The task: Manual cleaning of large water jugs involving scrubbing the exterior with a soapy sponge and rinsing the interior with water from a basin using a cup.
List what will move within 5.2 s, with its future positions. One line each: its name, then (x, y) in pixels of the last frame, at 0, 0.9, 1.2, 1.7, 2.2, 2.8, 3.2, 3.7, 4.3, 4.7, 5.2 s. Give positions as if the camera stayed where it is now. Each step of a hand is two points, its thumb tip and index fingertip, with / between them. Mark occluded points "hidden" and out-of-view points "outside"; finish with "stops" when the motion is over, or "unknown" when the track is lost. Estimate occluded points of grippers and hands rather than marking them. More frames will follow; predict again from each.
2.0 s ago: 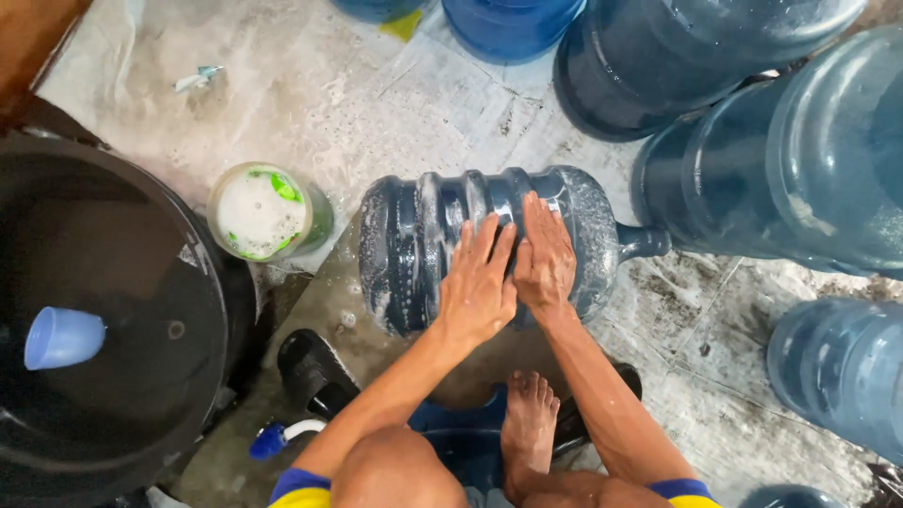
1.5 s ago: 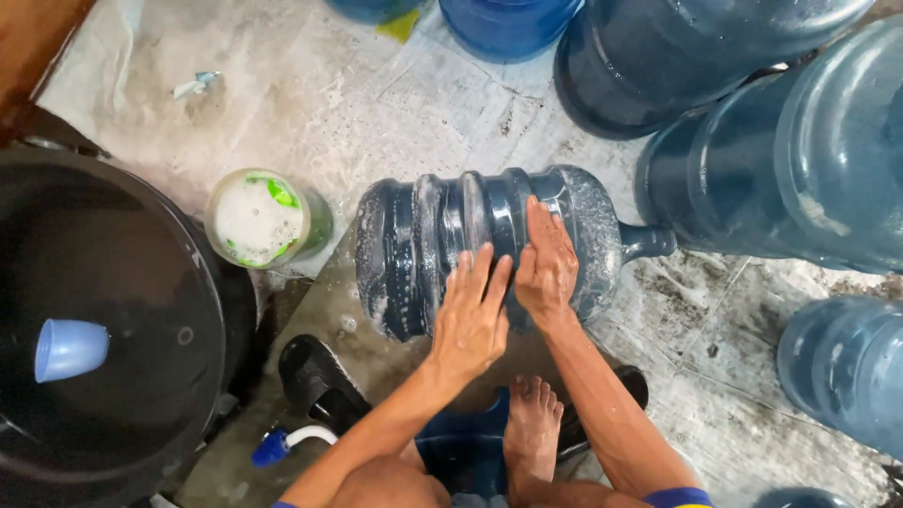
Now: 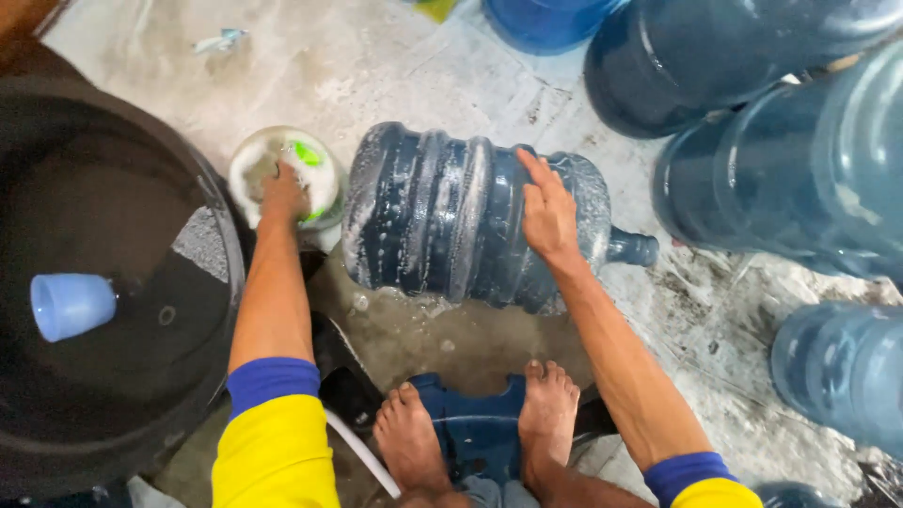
large blue water jug with red Vit label: (480, 216) (480, 214) (470, 210) (477, 204) (475, 206) (475, 207) (481, 240) (522, 255) (516, 266) (510, 269) (503, 248)
dark scrubbing sponge: (301, 159) (532, 224) (524, 149) (523, 220) (467, 186) (464, 273) (387, 217) (392, 255) (510, 262) (416, 234) (437, 265)
left hand: (310, 186)/(281, 158) (538, 255)/(554, 207) (537, 177)/(536, 128) (538, 225)/(549, 189) (496, 196)/(490, 153) (478, 269)/(476, 242) (402, 233)/(374, 180) (421, 289)/(361, 221) (567, 298)/(503, 199) (441, 233)/(425, 209) (470, 267)/(438, 218)
right hand: (534, 190)/(519, 153) (578, 193)/(580, 165) (570, 186)/(575, 161) (562, 178)/(577, 151) (560, 181)/(576, 154) (559, 182)/(578, 153) (614, 239)/(608, 241) (718, 255)/(722, 223) (726, 269)/(730, 243) (718, 273)/(726, 244) (715, 252)/(727, 242)

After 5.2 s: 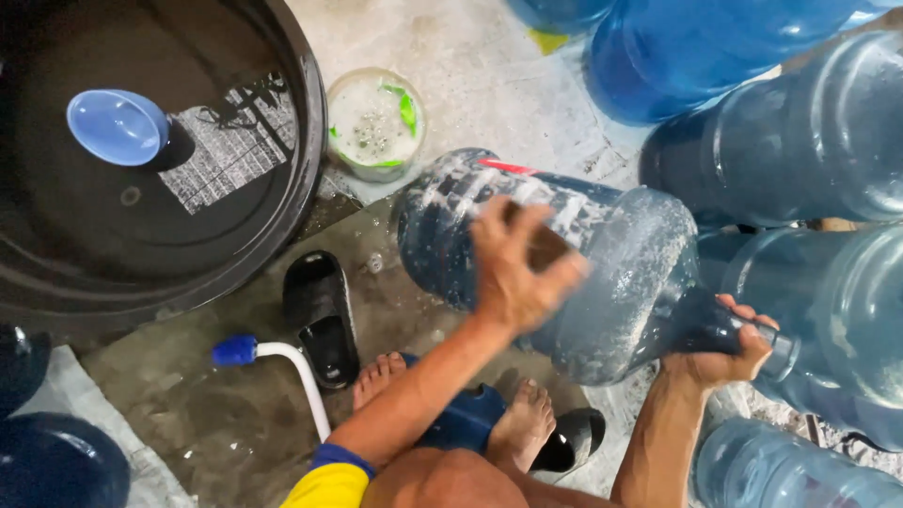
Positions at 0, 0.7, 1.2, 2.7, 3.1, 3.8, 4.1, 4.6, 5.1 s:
large blue water jug with red Vit label: (557, 262) (570, 245) (575, 241) (609, 232) (594, 226) (571, 258) (549, 290) (590, 272) (602, 260)
dark scrubbing sponge: (540, 246) (561, 273) (371, 110) (598, 299) (586, 268) (564, 233) (556, 261) (387, 128) (560, 191)
left hand: (581, 257)/(552, 208) (597, 312)/(584, 245) (405, 142)/(368, 112) (629, 341)/(620, 279) (613, 306)/(606, 236) (598, 252)/(582, 195) (583, 303)/(580, 230) (413, 143)/(377, 118) (596, 193)/(563, 149)
right hand: (750, 329)/(760, 325) (752, 326)/(747, 337) (766, 347)/(761, 321) (766, 353)/(753, 359) (750, 345)/(744, 342) (762, 348)/(763, 345) (751, 377)/(764, 348) (796, 379)/(817, 352) (806, 342)/(811, 315)

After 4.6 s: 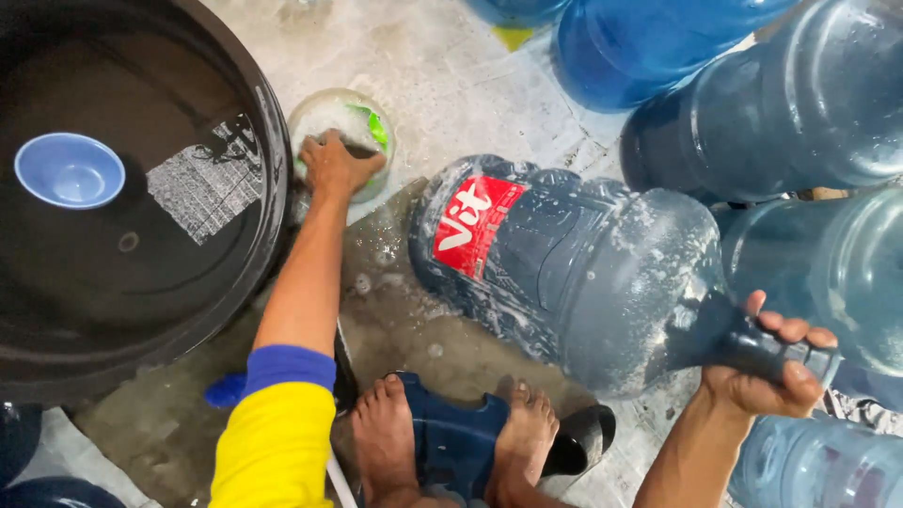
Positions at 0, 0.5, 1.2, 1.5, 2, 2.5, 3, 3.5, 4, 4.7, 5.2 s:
large blue water jug with red Vit label: (576, 275) (585, 263) (587, 263) (580, 274) (566, 284) (563, 309) (554, 312) (556, 299) (569, 300) (578, 302) (579, 282)
dark scrubbing sponge: (354, 150) (532, 199) (497, 227) (545, 234) (531, 232) (517, 229) (545, 183) (569, 180) (517, 208) (461, 229) (464, 276)
left hand: (382, 161)/(343, 141) (566, 199)/(531, 155) (522, 236)/(505, 201) (562, 237)/(539, 182) (490, 187)/(453, 167) (534, 243)/(528, 187) (554, 197)/(550, 164) (579, 195)/(576, 150) (521, 223)/(531, 177) (467, 238)/(466, 198) (475, 291)/(457, 245)
right hand: (796, 369)/(814, 339) (802, 330)/(804, 300) (822, 314)/(793, 303) (784, 326)/(802, 315) (771, 350)/(803, 324) (774, 334)/(791, 324) (752, 314)/(774, 298) (761, 305)/(784, 299) (777, 315)/(790, 310) (776, 322)/(792, 318) (780, 300)/(790, 307)

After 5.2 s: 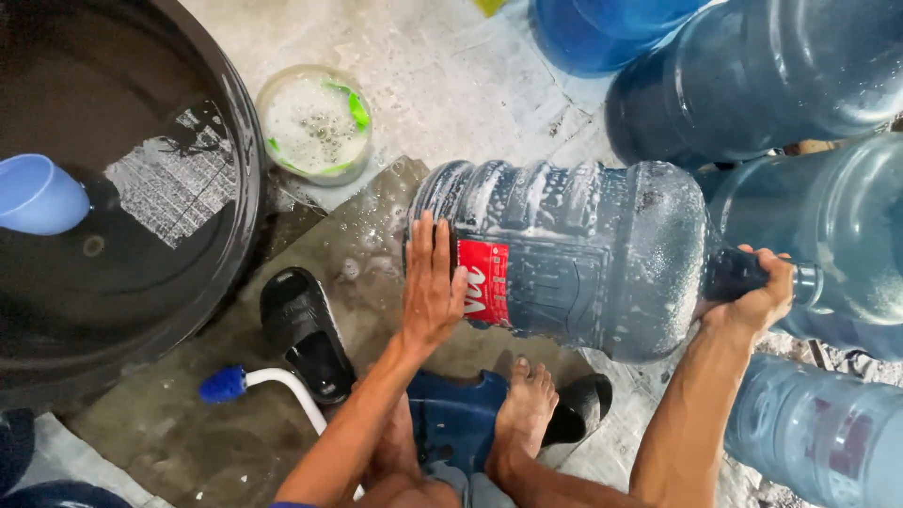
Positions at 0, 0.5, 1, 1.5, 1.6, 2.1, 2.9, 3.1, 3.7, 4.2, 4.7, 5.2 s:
large blue water jug with red Vit label: (567, 254) (567, 251) (571, 245) (576, 246) (587, 247) (566, 256) (566, 251) (570, 245) (579, 246) (586, 242) (585, 229) (577, 225)
dark scrubbing sponge: (449, 254) (444, 242) (456, 199) (477, 227) (481, 233) (451, 268) (502, 155) (469, 257) (480, 158) (502, 164) (484, 213) (366, 213)
left hand: (461, 269)/(439, 223) (456, 248)/(429, 205) (467, 207)/(440, 163) (560, 285)/(560, 250) (485, 236)/(470, 199) (465, 288)/(442, 227) (512, 173)/(509, 130) (491, 284)/(494, 236) (497, 167)/(482, 123) (519, 186)/(519, 133) (505, 225)/(514, 182) (393, 212)/(341, 180)
right hand: (768, 258)/(779, 265) (766, 261)/(769, 270) (766, 268)/(759, 281) (760, 278)/(762, 287) (751, 295)/(747, 310) (692, 284)/(727, 293) (523, 207)/(528, 185) (527, 203)/(527, 180) (529, 203)/(528, 182) (536, 187)/(531, 170) (535, 160)/(527, 151) (545, 146)/(532, 141)

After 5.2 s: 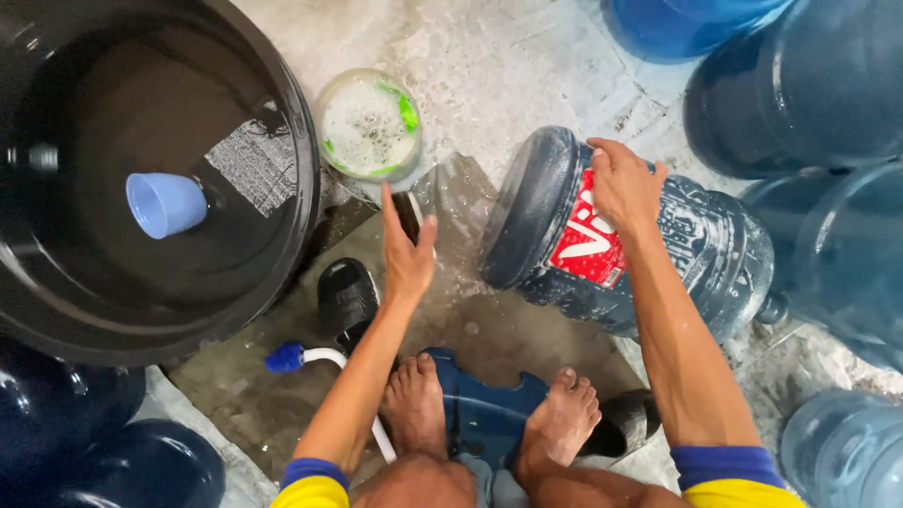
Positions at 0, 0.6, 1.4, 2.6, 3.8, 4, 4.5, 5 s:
large blue water jug with red Vit label: (629, 237) (605, 249) (578, 189) (555, 119) (541, 155) (532, 188) (532, 215) (540, 228)
dark scrubbing sponge: (408, 217) (376, 91) stops
light blue plastic cup: (165, 203) (174, 202) (219, 194) (524, 170) (426, 59) outside (558, 6) (655, 37)
left hand: (432, 218)/(385, 185) (145, 212)/(150, 242) (232, 228)/(229, 215) (504, 163)/(497, 122) (445, 104)/(448, 76) outside (526, 46)/(530, 6) (571, 99)/outside
right hand: (598, 152)/(586, 144) (526, 190)/(558, 155) (430, 294)/(428, 222) (510, 216)/(514, 194) (494, 306)/(506, 259) (494, 343)/(490, 312) (602, 281)/(645, 232) (589, 136)/(629, 154)

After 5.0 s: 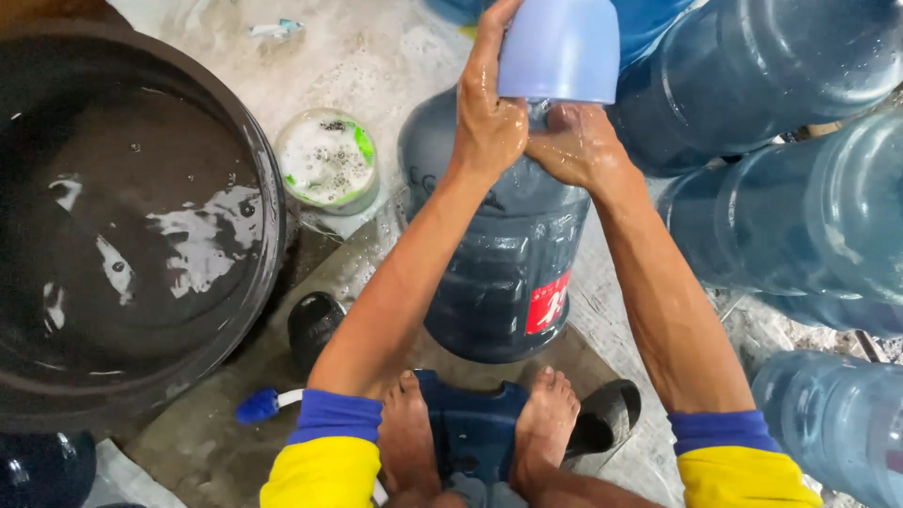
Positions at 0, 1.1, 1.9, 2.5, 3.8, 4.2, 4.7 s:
large blue water jug with red Vit label: (494, 219) (492, 168) (556, 137) (608, 160) (548, 167) (545, 182) (544, 178)
light blue plastic cup: (559, 49) (248, 139) (551, 34) (340, 158) (328, 118) outside outside
left hand: (502, 102)/outside (282, 177)/(243, 121) (479, 68)/outside (317, 161)/(307, 144) (323, 145)/(303, 118) (420, 43)/outside outside
right hand: (522, 134)/(557, 144) (498, 127)/(494, 96) (600, 58)/(650, 26) (770, 122)/(780, 78) (564, 125)/(587, 90) (513, 100)/(538, 55) (504, 92)/(528, 57)

